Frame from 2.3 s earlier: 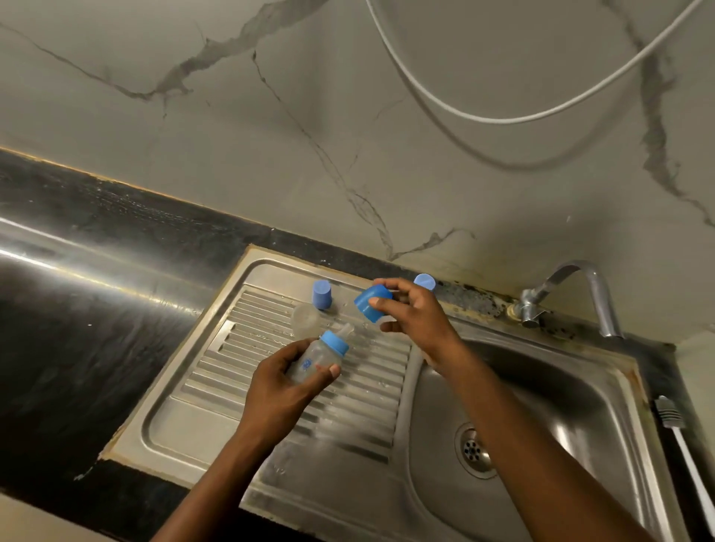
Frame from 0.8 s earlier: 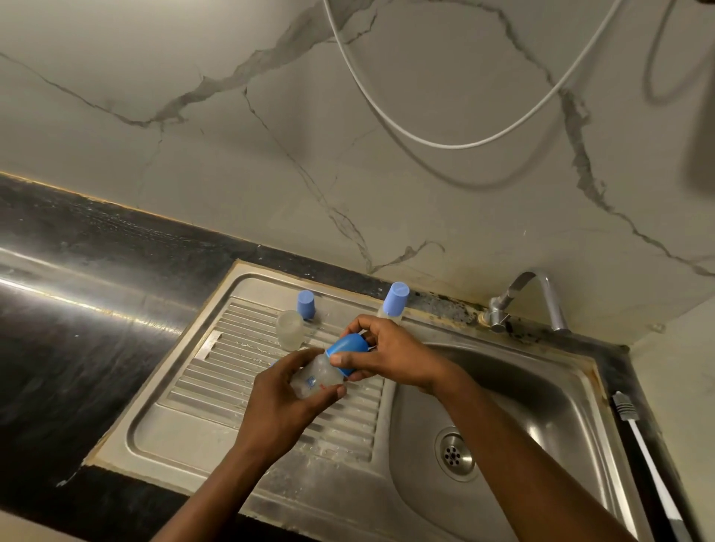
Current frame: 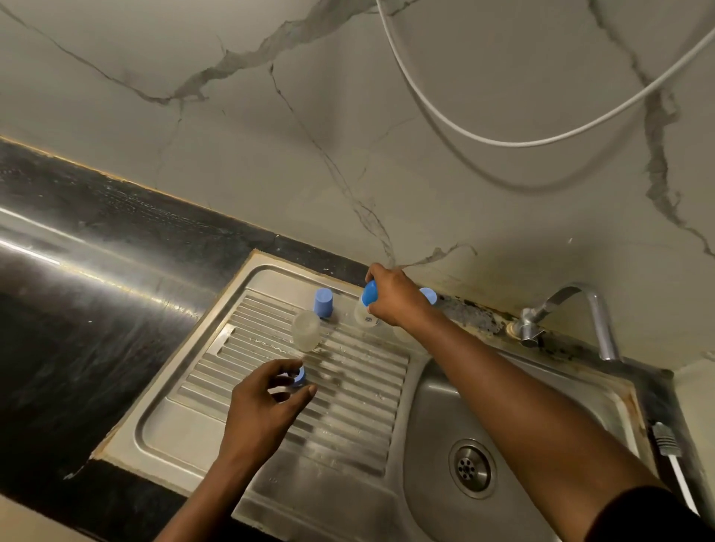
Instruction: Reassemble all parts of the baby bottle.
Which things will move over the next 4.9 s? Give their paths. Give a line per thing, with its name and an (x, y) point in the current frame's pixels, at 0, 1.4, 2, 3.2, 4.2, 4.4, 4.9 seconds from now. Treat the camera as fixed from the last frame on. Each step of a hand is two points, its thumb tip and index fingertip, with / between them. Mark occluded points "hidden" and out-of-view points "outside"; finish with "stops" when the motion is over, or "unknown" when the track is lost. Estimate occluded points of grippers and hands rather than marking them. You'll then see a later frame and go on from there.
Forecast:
plain clear baby bottle: (306, 330) (304, 332) (334, 378) (329, 441) stops
clear silicone nipple: hidden (270, 410) hidden (296, 436) (321, 378) (322, 381) (352, 387)
left hand: (313, 391)/(305, 368) (268, 399)/(258, 377) (320, 393)/(323, 382) (294, 440)/(293, 423) (309, 364)/(314, 378) (308, 361)/(309, 374) (308, 373)/(299, 356)
right hand: (379, 308)/(373, 285) (305, 339)/(294, 307) (335, 410)/(358, 389) (325, 466)/(329, 406) (328, 384)/(321, 358) (334, 383)/(330, 366) (351, 377)/(348, 368)

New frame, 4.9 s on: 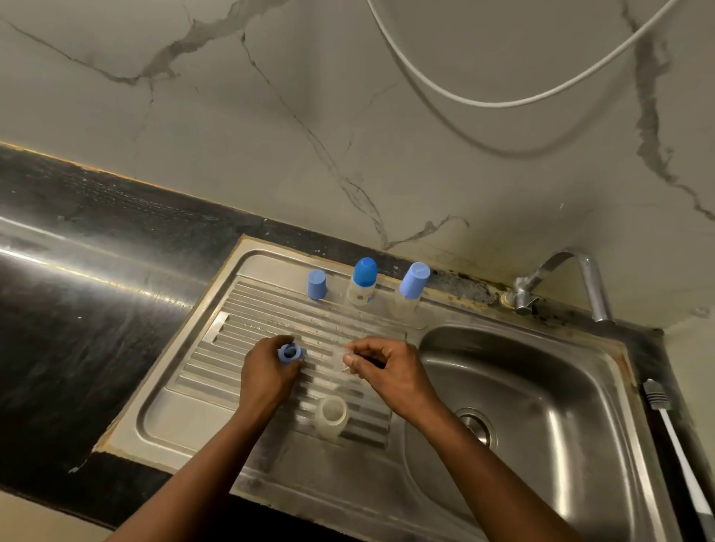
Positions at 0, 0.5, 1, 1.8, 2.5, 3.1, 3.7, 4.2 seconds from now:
plain clear baby bottle: (331, 417) (331, 417) (331, 417) (331, 417) (331, 417) (331, 417) (324, 398) (327, 391)
light blue screw ring: (290, 353) (311, 354) (326, 364) (339, 365) (338, 365) (363, 395) (354, 390) (356, 388)
clear silicone nipple: (349, 364) (325, 357) (327, 364) (339, 365) (340, 366) (367, 395) (369, 382) (377, 386)
left hand: (305, 355)/(295, 339) (298, 349)/(315, 349) (312, 353)/(333, 353) (328, 356)/(351, 354) (328, 351)/(346, 352) (324, 446)/(325, 389) (344, 427)/(336, 378) (344, 414)/(338, 362)
right hand: (347, 355)/(344, 347) (335, 349)/(329, 347) (330, 356)/(339, 355) (340, 358)/(337, 349) (334, 384)/(337, 344) (358, 416)/(370, 383) (360, 407)/(349, 374) (351, 404)/(351, 381)

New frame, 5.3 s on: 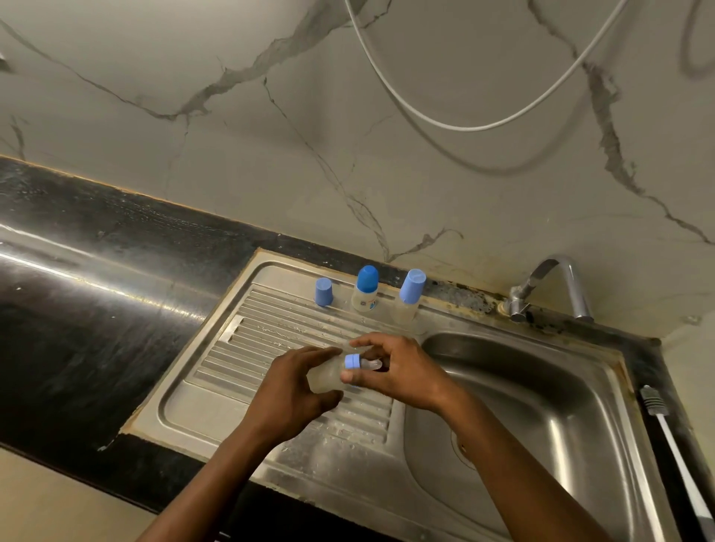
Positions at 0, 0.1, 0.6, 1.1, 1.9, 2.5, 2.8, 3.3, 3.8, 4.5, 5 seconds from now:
plain clear baby bottle: (326, 375) (327, 375) (328, 374) (328, 376) (313, 368) (295, 362) (284, 359) (261, 341) (245, 332) (248, 337) (255, 351)
light blue screw ring: (352, 363) (354, 368) (354, 371) (354, 375) (341, 359) (325, 353) (315, 352) (291, 335) (274, 328) (279, 330) (289, 338)
clear silicone nipple: (372, 364) (371, 365) hidden hidden (360, 356) (344, 351) (334, 350) (306, 326) (288, 317) (293, 321) hidden
light blue flat-topped cap: (324, 292) (324, 292) (324, 292) (324, 292) (324, 292) (324, 292) (324, 292) (324, 292) (318, 293) (316, 308) (310, 328)
left hand: (342, 392)/(339, 346) (340, 392)/(337, 346) (344, 387)/(340, 342) (344, 390)/(340, 345) (333, 388)/(328, 344) (321, 380)/(313, 337) (310, 378)/(303, 335) (288, 361)/(279, 329) (273, 352)/(263, 322) (277, 357)/(267, 323) (289, 366)/(277, 324)
right hand: (345, 371)/(350, 350) (349, 386)/(349, 349) (348, 351)/(360, 374) (348, 355)/(362, 377) (338, 373)/(339, 342) (316, 356)/(325, 347) (306, 357)/(312, 346) (308, 283)/(311, 302) (325, 299)/(313, 278) (322, 306)/(319, 284) (320, 327)/(314, 303)

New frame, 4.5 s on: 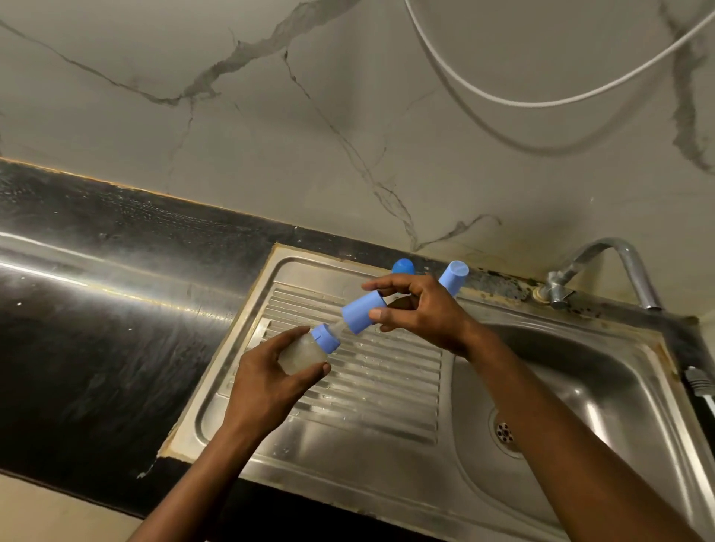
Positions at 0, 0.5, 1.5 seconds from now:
plain clear baby bottle: (301, 353) (317, 366) (338, 339)
light blue screw ring: (325, 339) (342, 349) (347, 324)
light blue flat-topped cap: (363, 312) (362, 337) (357, 307)
left hand: (327, 368)/(310, 331) (346, 380)/(325, 334) (359, 346)/(346, 317)
right hand: (373, 311)/(365, 286) (377, 335)/(367, 309) (401, 317)/(396, 312)

